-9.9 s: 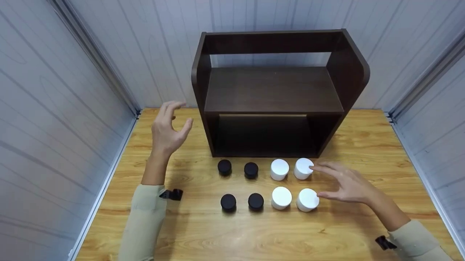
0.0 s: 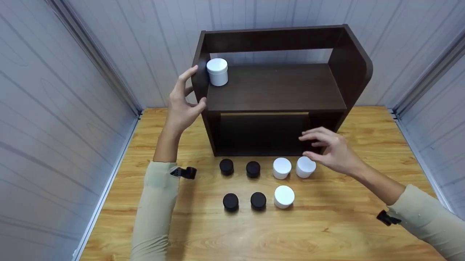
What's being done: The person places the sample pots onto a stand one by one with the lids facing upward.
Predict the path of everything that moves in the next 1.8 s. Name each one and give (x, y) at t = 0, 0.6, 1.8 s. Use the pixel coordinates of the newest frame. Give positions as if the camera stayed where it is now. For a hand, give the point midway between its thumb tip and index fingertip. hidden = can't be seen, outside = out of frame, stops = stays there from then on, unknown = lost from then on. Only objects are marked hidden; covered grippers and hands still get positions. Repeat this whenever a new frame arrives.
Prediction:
right hand: (299, 146) (301, 161) (303, 168)

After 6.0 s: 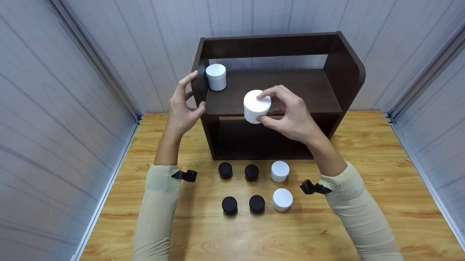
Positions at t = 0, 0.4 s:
white sample pot: (256, 107) (244, 94)
right hand: (256, 108) (244, 94)

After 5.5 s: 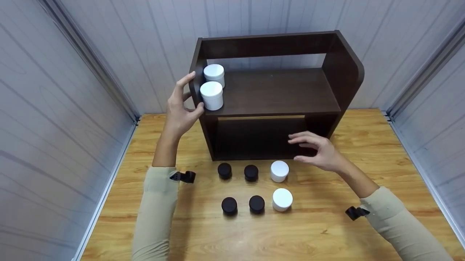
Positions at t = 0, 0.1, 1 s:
right hand: (290, 150) (290, 152) (283, 166)

